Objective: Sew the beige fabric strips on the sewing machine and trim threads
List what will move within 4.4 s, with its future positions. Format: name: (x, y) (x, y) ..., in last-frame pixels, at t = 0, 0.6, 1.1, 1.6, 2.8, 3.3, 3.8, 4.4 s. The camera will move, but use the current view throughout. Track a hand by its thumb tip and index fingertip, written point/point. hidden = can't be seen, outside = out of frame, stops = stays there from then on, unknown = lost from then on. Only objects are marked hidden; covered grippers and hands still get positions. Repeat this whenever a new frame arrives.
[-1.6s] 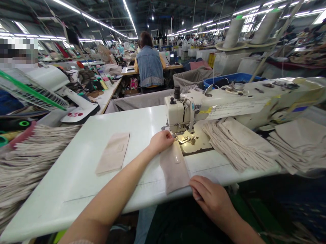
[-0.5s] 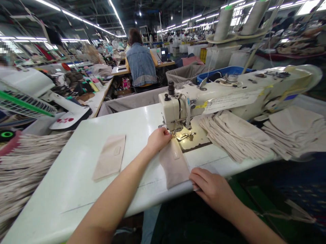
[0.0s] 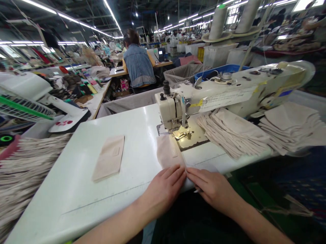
beige fabric strip: (170, 155) (167, 149) (164, 141) (161, 133) (156, 125) (151, 131) (149, 130) (152, 127)
beige fabric strip: hidden hidden hidden (237, 124) (232, 122) (251, 118) (217, 139) (178, 162)
pink-handled thread snips: (197, 190) (191, 175) (187, 163) (191, 156) hidden (277, 129) (240, 153) (199, 180)
left hand: (180, 186)/(188, 176) (181, 177)/(184, 168) (178, 165)/(181, 157) (174, 154)/(176, 149) (170, 141)/(173, 137) (160, 148)/(163, 142) (169, 141)/(171, 136) (176, 145)/(175, 147)
right hand: (201, 183)/(186, 175) (192, 172)/(182, 167) (187, 159)/(178, 156) (193, 154)/(184, 149) (230, 127)/(233, 123) (264, 124)/(256, 119) unknown

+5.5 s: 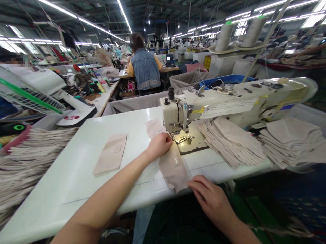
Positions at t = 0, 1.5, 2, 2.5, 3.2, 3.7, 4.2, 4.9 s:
beige fabric strip: (174, 167) (171, 163) (169, 152) (169, 152) (165, 145) (163, 138) (161, 132) (159, 126)
pink-handled thread snips: hidden (191, 188) (192, 195) (190, 184) (186, 172) hidden hidden hidden
left hand: (169, 142)/(169, 144) (169, 138)/(169, 141) (176, 164)/(177, 165) (177, 183)/(182, 176) (176, 170)/(180, 165) (173, 160)/(178, 156) (171, 152)/(175, 150) (170, 143)/(173, 141)
right hand: (198, 188)/(187, 187) (191, 184)/(185, 184) (197, 189)/(182, 180) (192, 183)/(180, 175) (187, 169)/(177, 164) (184, 160)/(176, 155) (181, 153)/(175, 148) (182, 153)/(176, 149)

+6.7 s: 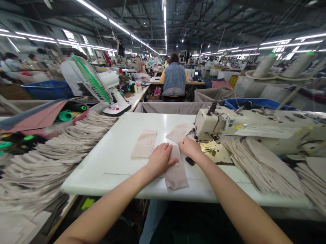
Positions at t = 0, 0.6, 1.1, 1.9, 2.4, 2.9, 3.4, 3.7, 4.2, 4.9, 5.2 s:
beige fabric strip: (179, 133) (179, 133) (179, 133) (181, 134) (162, 135) (138, 136) stops
beige fabric strip: (175, 169) (169, 164) (145, 144) (145, 137) hidden hidden hidden hidden hidden hidden hidden
beige fabric strip: (270, 163) (270, 163) (270, 163) (270, 163) (271, 156) (284, 153) (219, 182) (217, 195) (208, 175) (196, 173) (195, 172)
pink-handled thread snips: hidden (200, 155) (205, 160) (216, 172) (309, 182) outside (256, 201) (256, 180) (259, 181) (226, 201) (221, 204)
left hand: (177, 160)/(173, 149) (161, 148)/(159, 144) (151, 130)/(149, 125) (181, 128)/(177, 129) unknown
right hand: (178, 145)/(182, 141) (196, 158)/(197, 160) (205, 168)/(205, 170) (208, 170)/(211, 171) (291, 172)/(290, 171) outside/(325, 162) (240, 190)/(245, 205) (234, 171)/(229, 168) (238, 174)/(239, 178) (215, 193)/(213, 191) (224, 198)/(211, 191)

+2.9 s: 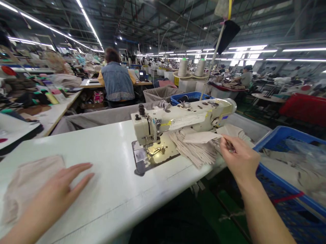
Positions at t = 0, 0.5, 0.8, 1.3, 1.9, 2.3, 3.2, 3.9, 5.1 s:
beige fabric strip: (203, 138) (162, 191) (157, 214) (154, 187) (148, 188) (147, 186) (146, 183) (146, 182) (141, 164)
pink-handled thread snips: (230, 146) (192, 191) (184, 177) (193, 168) (176, 203) (173, 209) (167, 205) (165, 204) (161, 191)
left hand: (92, 180)/(96, 172) (155, 173)/(161, 170) (167, 198)/(164, 206) (134, 174)/(134, 179) (144, 157)/(144, 160) (144, 156)/(145, 159) (143, 154)/(144, 156) (143, 152)/(141, 153) (154, 195)/(155, 187)
right hand: (222, 141)/(220, 137) (180, 188)/(186, 200) (167, 177)/(166, 173) (179, 170)/(182, 172) (166, 201)/(164, 200) (175, 200)/(162, 201) (172, 201)/(161, 201) (172, 200)/(161, 198) (169, 188)/(154, 183)

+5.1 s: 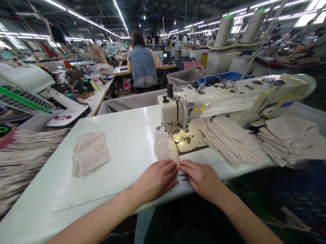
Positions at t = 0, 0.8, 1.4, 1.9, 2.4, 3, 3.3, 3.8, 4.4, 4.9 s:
beige fabric strip: (166, 149) (163, 140) (160, 131) (157, 126) (155, 127) (134, 141) stops
beige fabric strip: (235, 133) (235, 133) (233, 126) (261, 128) (247, 152) (192, 165) (181, 171) (178, 167) (172, 168) (170, 166)
pink-handled thread snips: (185, 178) (232, 145) (243, 136) (296, 145) (253, 164) (204, 187) (223, 170) (218, 173) (200, 192) (192, 193)
left hand: (178, 181)/(179, 173) (174, 164)/(177, 157) (171, 152)/(174, 147) (171, 146)/(172, 142) (171, 146)/(173, 140) (159, 157)/(168, 154) (163, 155)/(164, 159) (166, 141)/(166, 144) (167, 140)/(168, 143) (167, 139)/(167, 142)
right hand: (193, 177)/(177, 169) (225, 142)/(219, 137) (240, 134)/(238, 132) (279, 136)/(280, 131) (243, 158)/(252, 166) (195, 174)/(204, 181) (218, 156)/(208, 158) (202, 173)/(204, 177) (193, 189)/(187, 186) (197, 189)/(184, 186)

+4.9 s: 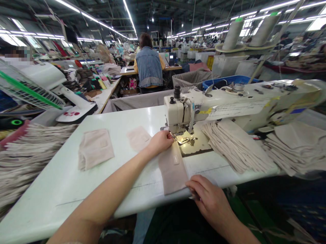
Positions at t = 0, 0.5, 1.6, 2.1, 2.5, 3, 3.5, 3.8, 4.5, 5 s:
beige fabric strip: (173, 167) (172, 167) (171, 158) (169, 152) (168, 145) (166, 140) (165, 134) (163, 131) (161, 127) (160, 127)
beige fabric strip: (240, 136) (240, 136) (240, 136) (240, 136) (240, 136) (240, 136) (238, 132) (238, 131) (276, 136) (223, 155)
pink-handled thread snips: (194, 196) (193, 195) (195, 199) (190, 184) (187, 174) (239, 152) (248, 143) (254, 143) (251, 157) (249, 173)
left hand: (171, 140)/(170, 143) (171, 139)/(170, 142) (177, 193)/(186, 182) (178, 182)/(182, 175) (178, 173)/(182, 167) (176, 164)/(181, 159) (174, 156)/(179, 152) (173, 151)/(178, 148) (172, 145)/(176, 142) (170, 146)/(174, 140)
right hand: (200, 193)/(186, 189) (197, 191)/(186, 189) (194, 190)/(184, 182) (196, 182)/(182, 174) (192, 173)/(179, 165) (231, 147)/(226, 143) (242, 141)/(241, 140) (247, 139)/(245, 138) (293, 146)/(290, 146) (224, 165)/(234, 175)

